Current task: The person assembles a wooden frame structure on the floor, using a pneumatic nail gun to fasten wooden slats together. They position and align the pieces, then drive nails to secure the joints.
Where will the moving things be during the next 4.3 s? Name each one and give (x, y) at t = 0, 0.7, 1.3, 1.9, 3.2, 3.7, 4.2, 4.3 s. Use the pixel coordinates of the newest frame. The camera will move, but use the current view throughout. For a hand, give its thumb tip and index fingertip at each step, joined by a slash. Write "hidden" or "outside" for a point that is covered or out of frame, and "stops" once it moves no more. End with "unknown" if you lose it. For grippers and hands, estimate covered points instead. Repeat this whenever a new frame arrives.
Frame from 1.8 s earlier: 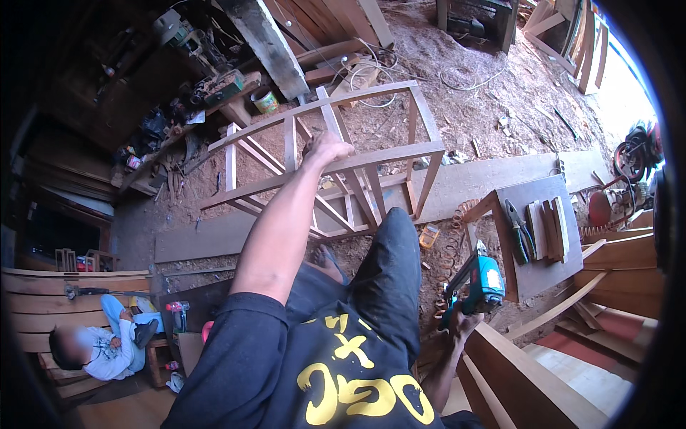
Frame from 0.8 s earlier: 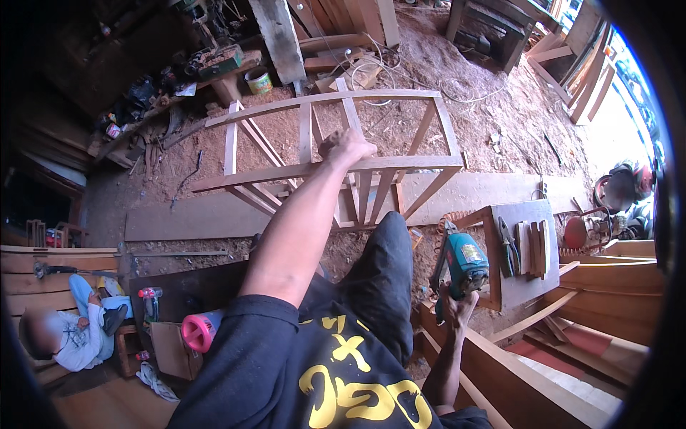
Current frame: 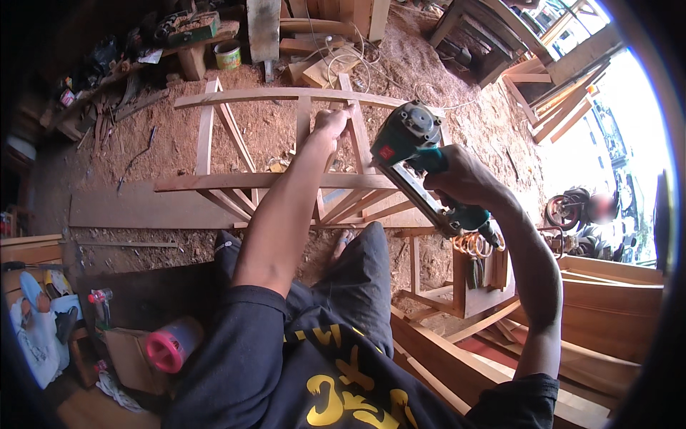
teal pneumatic nail gun: (420, 159) (425, 135) (417, 101) (458, 139) (361, 260) (363, 262) (429, 282) (419, 291)
curved wooden slat frame: (316, 161) (317, 158) (318, 158) (315, 157) (320, 165) (323, 166) (349, 179) (349, 179)
left hand: (354, 107)/(349, 115) (357, 110)/(352, 116) (351, 103)/(351, 112) (339, 104)/(334, 109) (355, 139)/(349, 139) (348, 140)/(341, 131) (357, 289)/(381, 249) (353, 297)/(369, 260)
right hand: (430, 184)/(433, 181) (432, 154)/(436, 152) (419, 120)/(422, 122) (453, 164)/(458, 151) (344, 264)/(354, 248) (344, 265)/(351, 253) (429, 286)/(421, 270) (420, 295)/(414, 300)

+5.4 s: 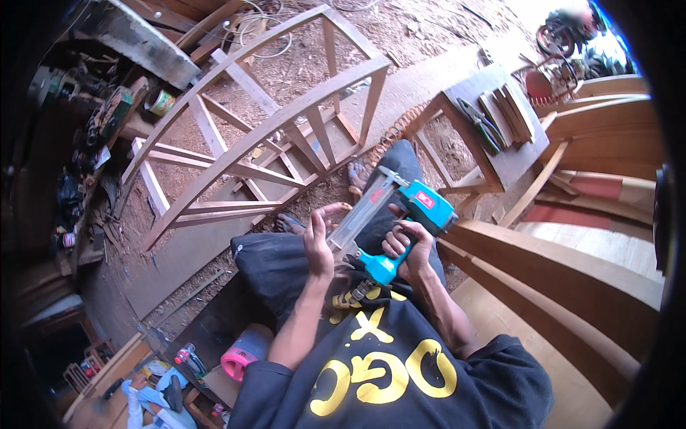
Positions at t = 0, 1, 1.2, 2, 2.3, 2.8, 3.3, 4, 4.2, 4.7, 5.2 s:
teal pneumatic nail gun: (400, 217) (341, 186) (339, 189) (339, 188) (384, 193) (502, 9) outside (241, 27) (243, 29) (242, 31) (239, 34)
left hand: (315, 218)/(336, 213) (266, 57)/(251, 43) (269, 58)/(251, 43) (269, 58)/(252, 44) (263, 53)/(250, 44) (214, 96)/(198, 86) (267, 94)/(265, 105) (289, 113)/(299, 118) (283, 107)/(300, 124) (280, 104)/(282, 134) (286, 109)/(291, 138)
right hand: (408, 219)/(392, 205) (327, 197)/(329, 190) (322, 200)/(328, 197) (321, 196)/(326, 185) (365, 200)/(368, 192) (503, 22)/(503, 30) outside (242, 19)/(251, 28) (244, 20)/(253, 30) (245, 22)/(252, 32) (241, 26)/(250, 34)

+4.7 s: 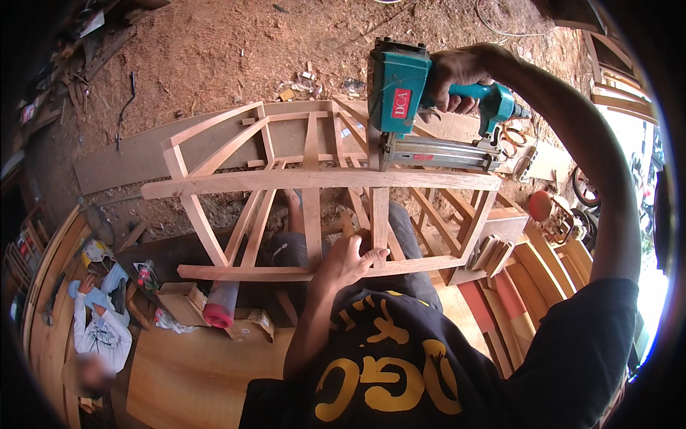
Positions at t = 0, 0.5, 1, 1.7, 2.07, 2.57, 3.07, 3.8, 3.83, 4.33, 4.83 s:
teal pneumatic nail gun: (427, 102) (419, 100) (425, 99) (520, 281) (472, 301) (462, 280) (417, 270) (404, 282) (405, 281) (418, 289) (278, 294)
curved wooden slat frame: (332, 193) (332, 193) (332, 191) (330, 194) (327, 187) (324, 190) (325, 176) stops
left hand: (388, 251)/(366, 249) (387, 251)/(368, 247) (387, 248)/(370, 244) (376, 182)/(359, 169) (382, 204)/(357, 184) (389, 209)/(359, 178) (350, 428)/(355, 422) (316, 259)/(309, 261) (316, 256)/(310, 259) (319, 259)/(317, 257) (261, 327)/(266, 323)
right hand: (444, 109)/(431, 116) (435, 106)/(428, 117) (443, 104)/(434, 113) (512, 280)/(531, 278) (465, 301)/(465, 301) (452, 282)/(453, 282) (407, 276)/(407, 273) (390, 289)/(391, 284) (391, 289)/(393, 284) (404, 298)/(407, 291) (291, 306)/(273, 300)

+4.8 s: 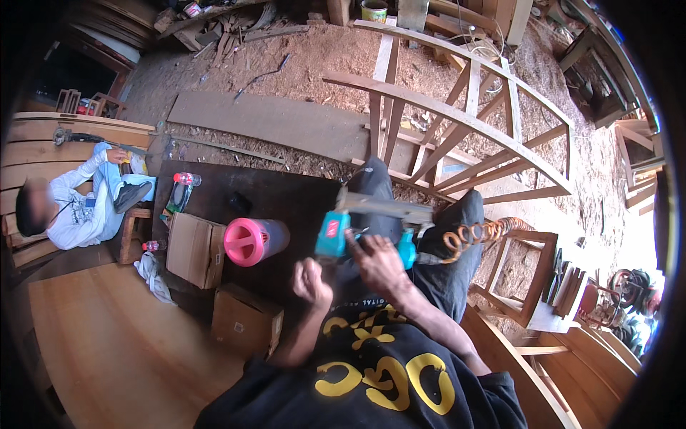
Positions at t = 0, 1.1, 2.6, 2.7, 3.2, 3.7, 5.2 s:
teal pneumatic nail gun: (362, 227) (348, 171) (425, 14) (425, 12) (427, 11) (424, 12) (429, 16)
left hand: (311, 262)/(318, 266) (321, 257)/(324, 256) (395, 74)/(391, 61) stops
right hand: (364, 263)/(352, 232) (353, 184)/(355, 162) (417, 13)/(426, 16) (419, 12)/(428, 15) (422, 13)/(431, 16) (416, 12)/(427, 15) (423, 17)/(434, 19)

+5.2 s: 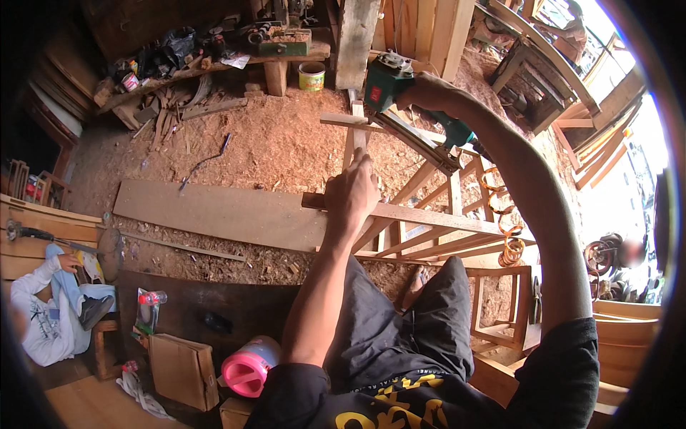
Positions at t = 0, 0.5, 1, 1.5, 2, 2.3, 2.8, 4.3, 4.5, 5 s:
teal pneumatic nail gun: (406, 104) (406, 105) (507, 116) (524, 153) (483, 128) (480, 131) (487, 130) (498, 130) (492, 130) (491, 128)
left hand: (372, 179)/(364, 158) (371, 177)/(364, 158) (364, 174)/(362, 155) (359, 174)/(352, 154) (359, 174)/(352, 156) (362, 175)/(356, 157) stops
right hand: (400, 106)/(412, 108) (400, 108)/(410, 110) (499, 119)/(504, 121) (520, 155)/(523, 159) (479, 134)/(486, 137) (477, 135)/(483, 138) (485, 132)/(489, 136) stops

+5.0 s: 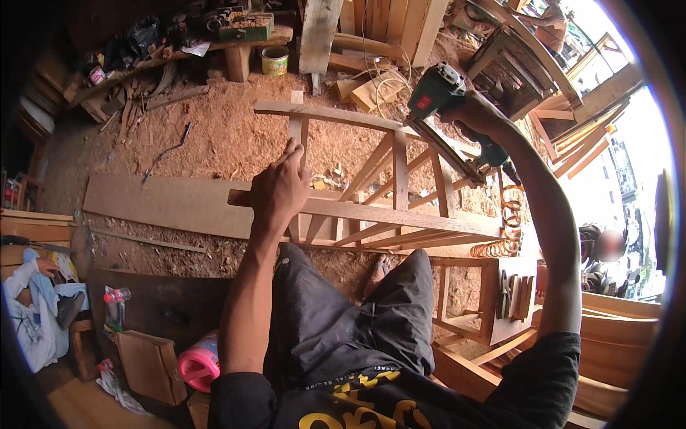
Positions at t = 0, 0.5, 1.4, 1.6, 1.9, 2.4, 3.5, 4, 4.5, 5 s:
teal pneumatic nail gun: (449, 112) (525, 153) (483, 129) (475, 127) (476, 130) (478, 131) (483, 137) (487, 130) (484, 135) (485, 136)
right hand: (446, 118)/(451, 122) (522, 159)/(519, 161) (481, 135)/(486, 141) (472, 130)/(479, 136) (472, 134)/(479, 139) (475, 134)/(481, 140) (479, 143)/(482, 146) (483, 134)/(487, 139) (480, 139)/(485, 144) (481, 139)/(486, 145)

